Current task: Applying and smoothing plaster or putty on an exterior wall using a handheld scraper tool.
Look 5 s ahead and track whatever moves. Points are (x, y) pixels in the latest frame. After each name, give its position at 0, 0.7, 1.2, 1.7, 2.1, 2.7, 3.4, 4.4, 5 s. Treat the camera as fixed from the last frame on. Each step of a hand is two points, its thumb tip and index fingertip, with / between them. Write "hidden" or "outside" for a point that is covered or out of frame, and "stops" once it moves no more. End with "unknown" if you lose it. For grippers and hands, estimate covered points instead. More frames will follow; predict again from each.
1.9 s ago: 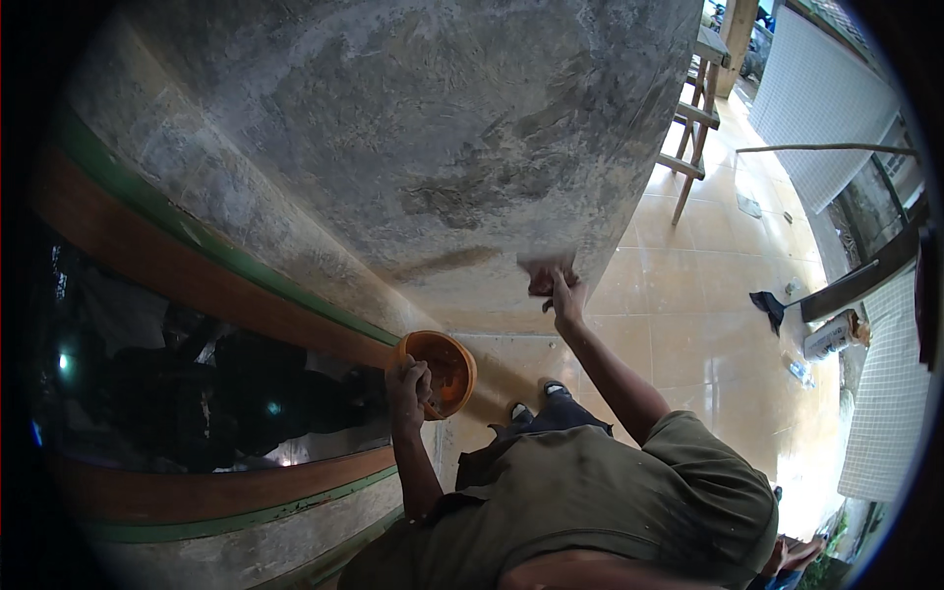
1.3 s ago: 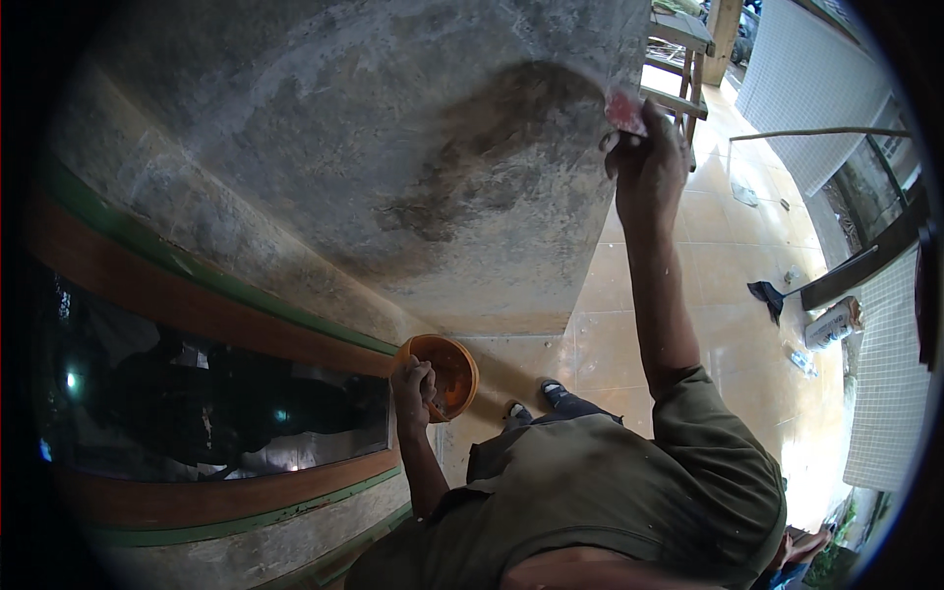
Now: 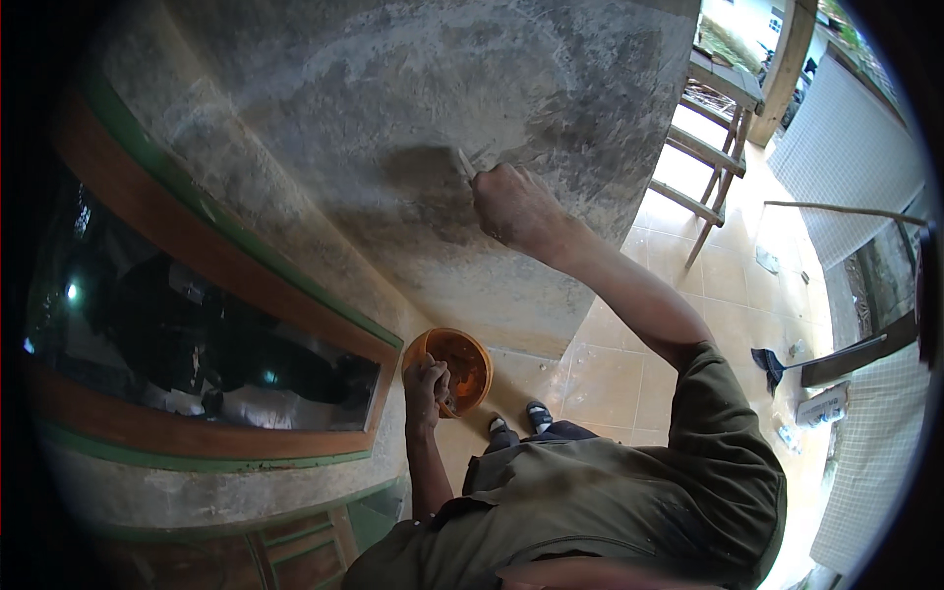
orange plastic bucket: (448, 372) (456, 386) (455, 396) (438, 417) (424, 434) (390, 439) (382, 420) (397, 416) (405, 393)
red plaster scraper: (463, 164) (448, 196) (541, 262) (459, 374) (435, 414) (406, 426) hidden hidden (444, 380)
left hand: (443, 363)/(429, 377) (447, 382)/(435, 398) (453, 386)/(443, 399) (429, 405)/(436, 420) (412, 421)/(427, 435) (380, 416)/(391, 431) (366, 393)/(378, 412) (370, 385)/(381, 403) (387, 374)/(398, 387)
right hand: (503, 191)/(499, 191) (470, 214)/(470, 211) (569, 255)/(563, 260) (477, 374)/(475, 376) (449, 418)/(453, 417) (405, 424)/(415, 420) (393, 423)/(390, 406) (402, 413)/(404, 409) (448, 357)/(459, 373)

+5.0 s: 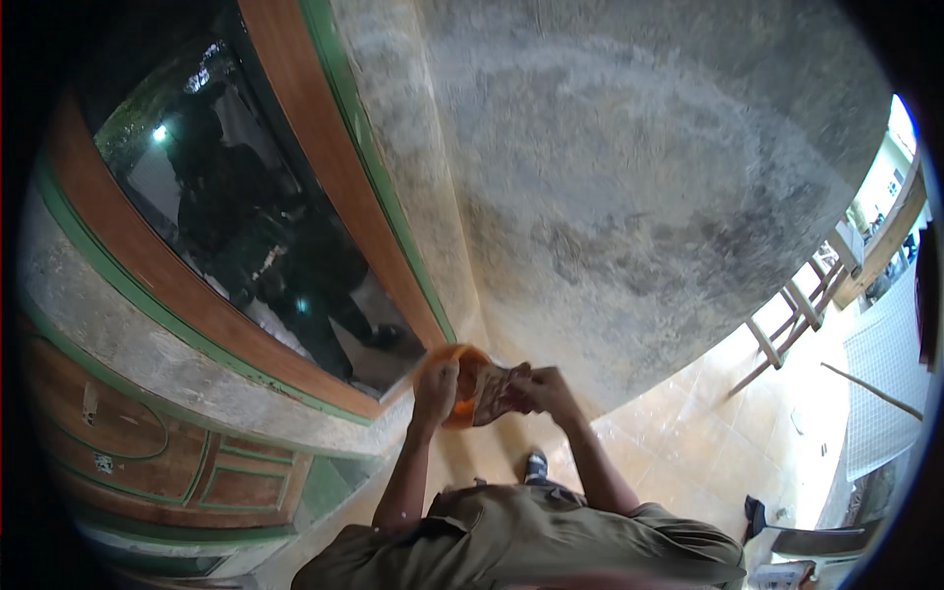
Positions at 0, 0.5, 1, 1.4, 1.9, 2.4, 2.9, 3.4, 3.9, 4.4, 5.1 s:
orange plastic bucket: (459, 386) (464, 360) (438, 314) (441, 287) (460, 281) (454, 288) (454, 283) (465, 289) (458, 293) stops
red plaster scraper: (501, 392) (537, 319) (526, 208) (488, 41) (506, 13) (487, 9) (482, 12) (474, 7) (491, 4) (530, 26) (509, 27)
left hand: (453, 361)/(454, 377) (442, 335)/(439, 360) (437, 294)/(432, 312) (450, 268)/(442, 284) (470, 263)/(461, 280) (466, 268)/(460, 284) (466, 264)/(458, 277) (478, 269)/(472, 285) (474, 273)/(468, 290) stops
right hand: (518, 374)/(518, 393) (565, 324)/(557, 329) (554, 229)/(549, 222) (507, 81)/(490, 57) (527, 57)/(511, 38) (502, 22)/(495, 17) (501, 22)/(499, 23) (486, 22)/(482, 22) (517, 35)/(493, 21) (547, 63)/(538, 49) (524, 29)/(513, 22)

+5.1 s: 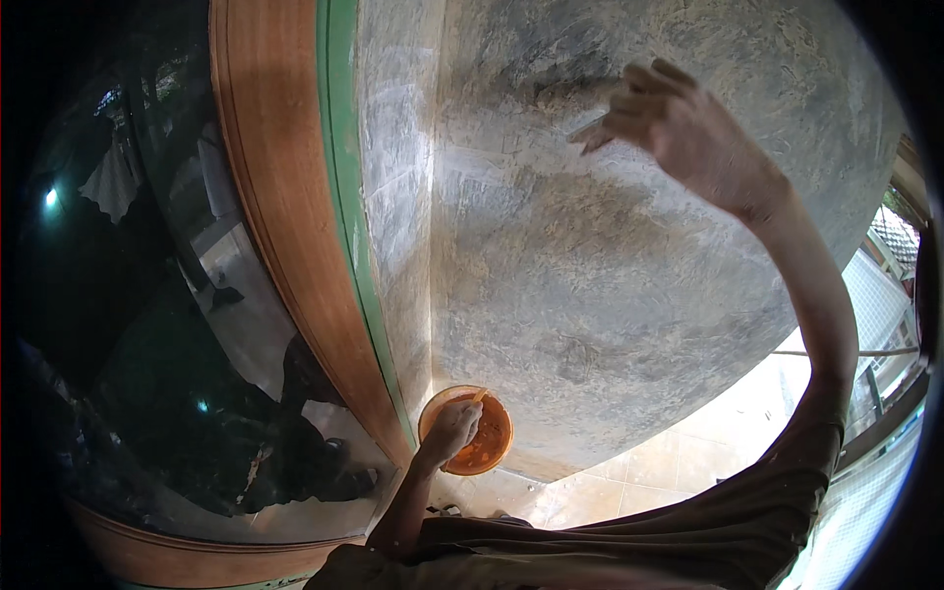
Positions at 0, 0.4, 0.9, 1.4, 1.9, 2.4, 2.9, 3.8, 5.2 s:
orange plastic bucket: (468, 429) (467, 431) (457, 436) (458, 435) (456, 439) (446, 434) (447, 440) (454, 438) (459, 448)
red plaster scraper: (602, 127) (564, 83) (556, 64) (562, 67) (516, 43) (576, 114) (558, 84) (584, 136) (537, 402)
left hand: (477, 403)/(472, 424) (474, 406)/(471, 428) (467, 410)/(465, 430) (465, 411)/(464, 432) (461, 414)/(457, 434) (452, 409)/(450, 431) (449, 412)/(449, 433) (461, 412)/(459, 431) (464, 432)/(461, 448)
right hand: (622, 135)/(611, 122) (563, 62)/(557, 56) (577, 96)/(558, 87) (588, 87)/(562, 85) (546, 57)/(531, 36) (576, 115)/(560, 101) (568, 122)/(543, 99) (593, 165)/(585, 138) (557, 409)/(554, 403)

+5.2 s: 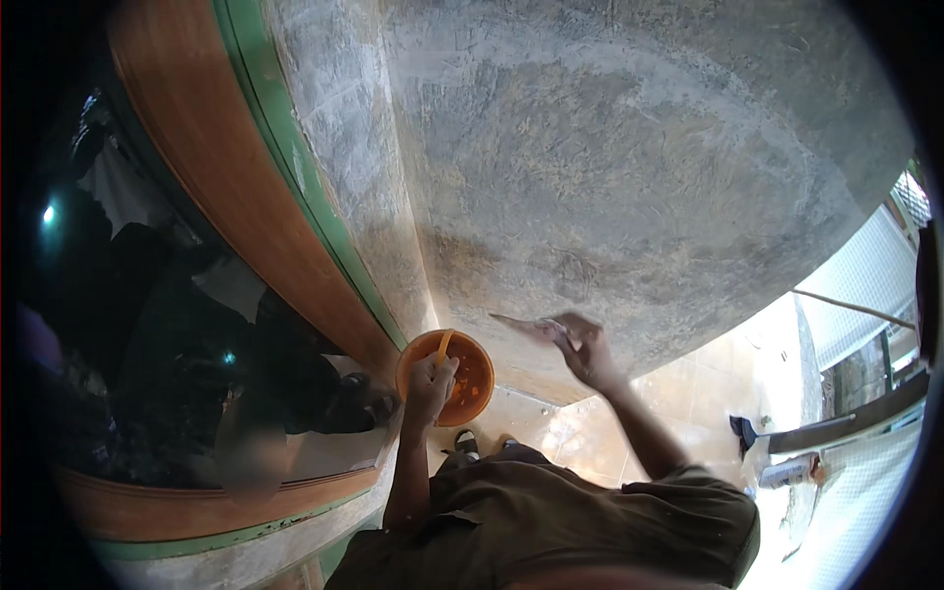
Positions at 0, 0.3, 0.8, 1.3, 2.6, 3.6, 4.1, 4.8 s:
orange plastic bucket: (447, 378) (457, 393) (459, 377) (449, 366) (433, 361) (442, 423) (445, 426) (422, 386)
red plaster scraper: (528, 327) (558, 352) (761, 173) (610, 95) (432, 149) (537, 363) (476, 243) (375, 173)
left hand: (453, 360)/(449, 377) (461, 376)/(453, 390) (464, 362)/(450, 375) (455, 354)/(441, 365) (442, 349)/(426, 363) (448, 406)/(442, 422) (439, 413)/(438, 432) (420, 367)/(412, 391)
right hand: (550, 336)/(547, 328) (585, 341)/(571, 341) (769, 211)/(781, 184) (611, 116)/(603, 100) (424, 169)/(408, 154) (564, 351)/(553, 353) (512, 262)/(495, 249) (419, 182)/(383, 173)

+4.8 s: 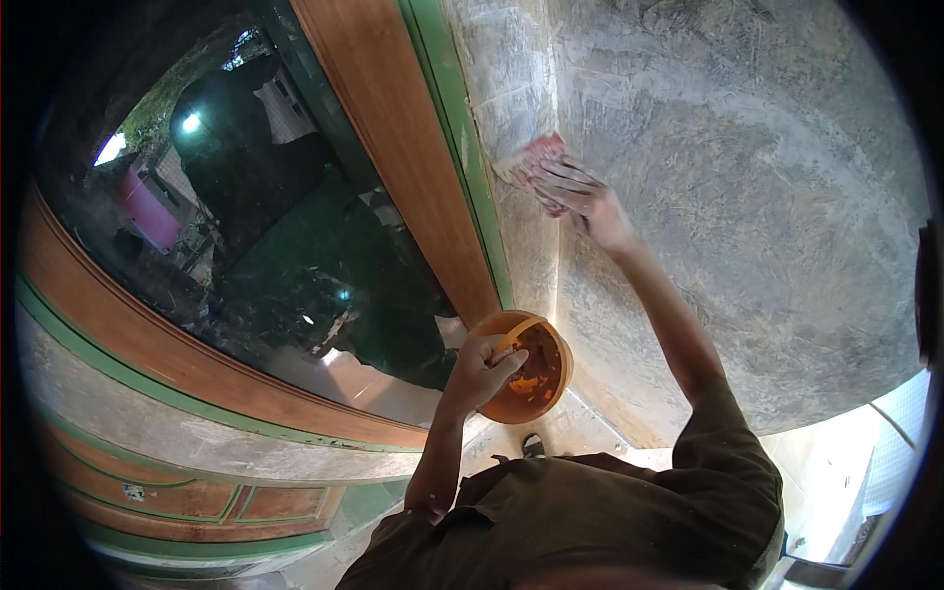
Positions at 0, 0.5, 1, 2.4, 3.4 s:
orange plastic bucket: (519, 366) (522, 343) (517, 346) (518, 346) (517, 361)
red plaster scraper: (534, 167) (529, 115) (525, 114) (522, 92) (544, 182)
left hand: (524, 349)/(508, 367) (530, 329)/(515, 345) (529, 330)/(512, 347) (528, 331)/(512, 347) (525, 341)/(516, 356)
right hand: (572, 185)/(541, 169) (549, 102)/(560, 83) (548, 96)/(557, 75) (547, 129)/(530, 108) (568, 193)/(559, 186)

